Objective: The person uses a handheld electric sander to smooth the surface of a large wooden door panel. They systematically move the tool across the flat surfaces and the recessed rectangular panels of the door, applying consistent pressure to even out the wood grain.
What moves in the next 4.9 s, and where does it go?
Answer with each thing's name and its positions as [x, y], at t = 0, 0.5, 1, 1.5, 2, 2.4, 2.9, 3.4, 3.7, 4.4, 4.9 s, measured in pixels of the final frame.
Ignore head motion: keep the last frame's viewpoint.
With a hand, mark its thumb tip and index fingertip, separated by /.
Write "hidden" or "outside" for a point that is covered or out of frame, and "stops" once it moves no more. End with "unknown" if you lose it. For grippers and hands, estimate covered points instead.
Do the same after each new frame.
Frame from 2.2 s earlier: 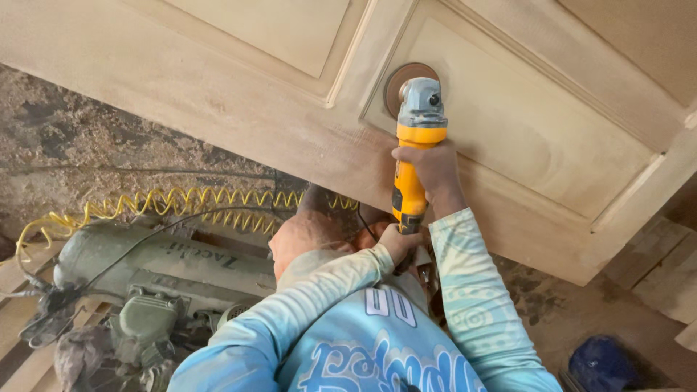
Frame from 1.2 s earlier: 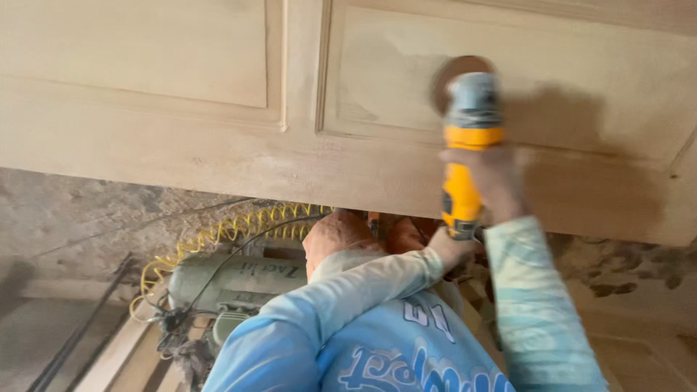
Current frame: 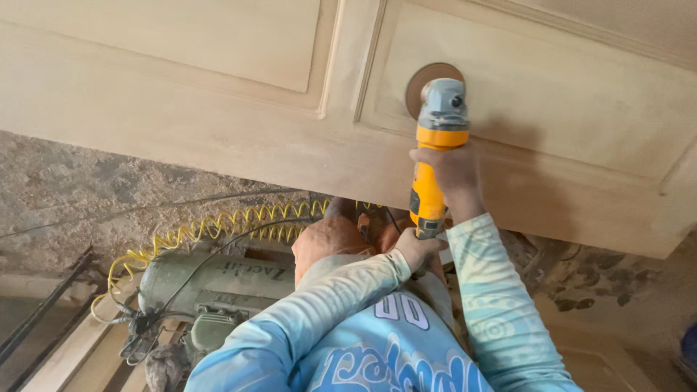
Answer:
yellow and grey electric disc sander: [440, 147] [351, 152] [475, 172] [576, 175] [520, 156] [492, 145] [375, 137] [558, 189] [554, 184] [476, 159] [390, 163]
left hand: [444, 243]/[439, 248] [393, 235]/[395, 234] [488, 260]/[484, 259] [540, 265]/[530, 261] [503, 253]/[494, 255] [482, 242]/[480, 243] [417, 222]/[420, 215] [533, 284]/[527, 279] [519, 275]/[507, 273] [464, 254]/[463, 254] [426, 242]/[430, 237]
right hand: [415, 151]/[423, 145] [334, 162]/[343, 150] [463, 178]/[468, 173] [558, 172]/[563, 163] [501, 160]/[509, 152] [469, 148]/[474, 144] [367, 149]/[374, 139] [538, 189]/[546, 178] [535, 184]/[544, 174] [461, 161]/[468, 153] [389, 174]/[396, 165]

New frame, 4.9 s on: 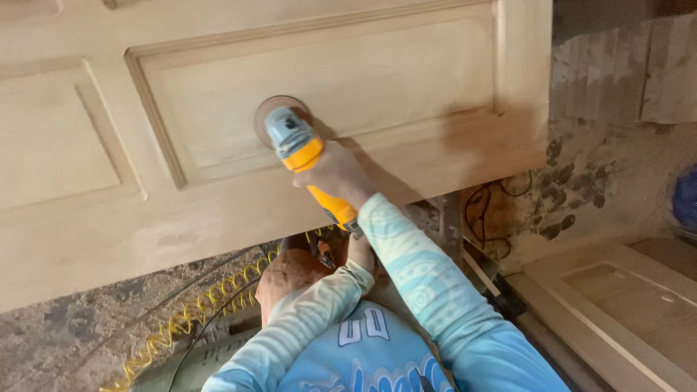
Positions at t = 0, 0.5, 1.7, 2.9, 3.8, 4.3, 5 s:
yellow and grey electric disc sander: [309, 163] [412, 156] [393, 165] [460, 155] [348, 157] [399, 157] [444, 129]
left hand: [376, 230]/[380, 223] [427, 222]/[432, 219] [386, 185]/[400, 198] [453, 172]/[447, 190] [350, 178]/[372, 192] [398, 175]/[405, 188] [438, 148]/[438, 169]
right hand: [295, 181]/[304, 168] [397, 165]/[401, 154] [378, 174]/[382, 168] [440, 160]/[444, 150] [329, 172]/[333, 163] [381, 167]/[385, 160] [426, 137]/[427, 128]

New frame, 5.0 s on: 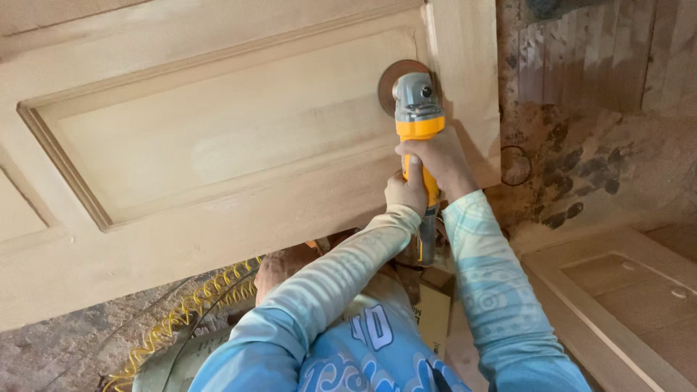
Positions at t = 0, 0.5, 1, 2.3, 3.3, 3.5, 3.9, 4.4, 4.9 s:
yellow and grey electric disc sander: [420, 137] [482, 96] [479, 85] [414, 107] [474, 104] [468, 113] [445, 121] [356, 141] [417, 154]
left hand: [415, 157]/[417, 177] [473, 116]/[459, 142] [470, 109]/[457, 137] [409, 128]/[423, 149] [468, 123]/[455, 150] [460, 132]/[447, 151] [437, 142]/[429, 162] [352, 163]/[374, 175] [414, 173]/[413, 190]
right hand: [400, 146]/[403, 137] [460, 105]/[466, 96] [458, 94]/[461, 83] [399, 120]/[405, 113] [454, 111]/[459, 102] [446, 121]/[452, 110] [423, 129]/[427, 122] [340, 156]/[345, 146] [404, 165]/[406, 156]

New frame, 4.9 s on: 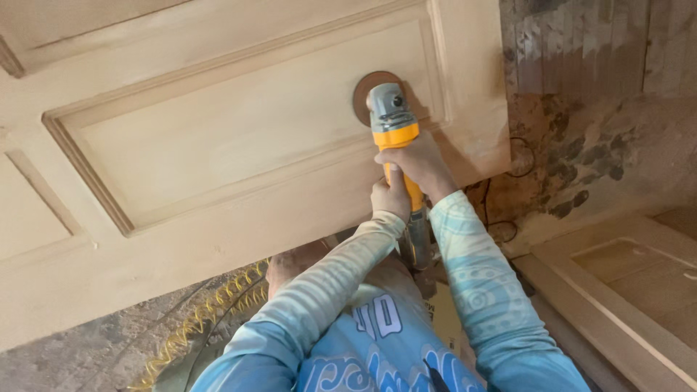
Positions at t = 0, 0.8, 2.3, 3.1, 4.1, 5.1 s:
yellow and grey electric disc sander: [397, 145] [425, 117] [385, 126] [402, 145] [323, 197] [364, 172]
left hand: [397, 164]/[400, 181] [420, 137]/[418, 157] [383, 150]/[387, 173] [399, 162]/[404, 180] [325, 219]/[345, 211] [364, 191]/[373, 203]
right hand: [381, 156]/[384, 147] [407, 126]/[411, 116] [368, 139]/[372, 135] [386, 154]/[389, 141] [311, 212]/[317, 198] [345, 187]/[350, 177]

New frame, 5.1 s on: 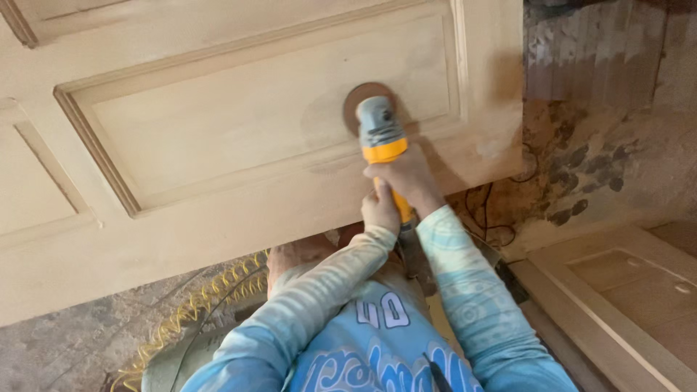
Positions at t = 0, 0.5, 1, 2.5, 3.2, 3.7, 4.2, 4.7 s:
yellow and grey electric disc sander: [388, 159] [442, 140] [518, 88] [354, 134] [498, 174] [545, 217] [535, 243] [524, 265]
left hand: [385, 179]/[392, 193] [437, 160]/[437, 178] [508, 110]/[489, 136] [343, 151]/[364, 166] [452, 248]/[445, 255] [459, 289]/[451, 289] [440, 293]/[435, 286] [424, 263]/[420, 256]
right hand: [369, 170]/[374, 161] [425, 147]/[428, 140] [499, 96]/[504, 87] [341, 150]/[353, 140] [511, 183]/[515, 177] [573, 226]/[578, 221] [579, 246]/[585, 241] [576, 259]/[576, 262]

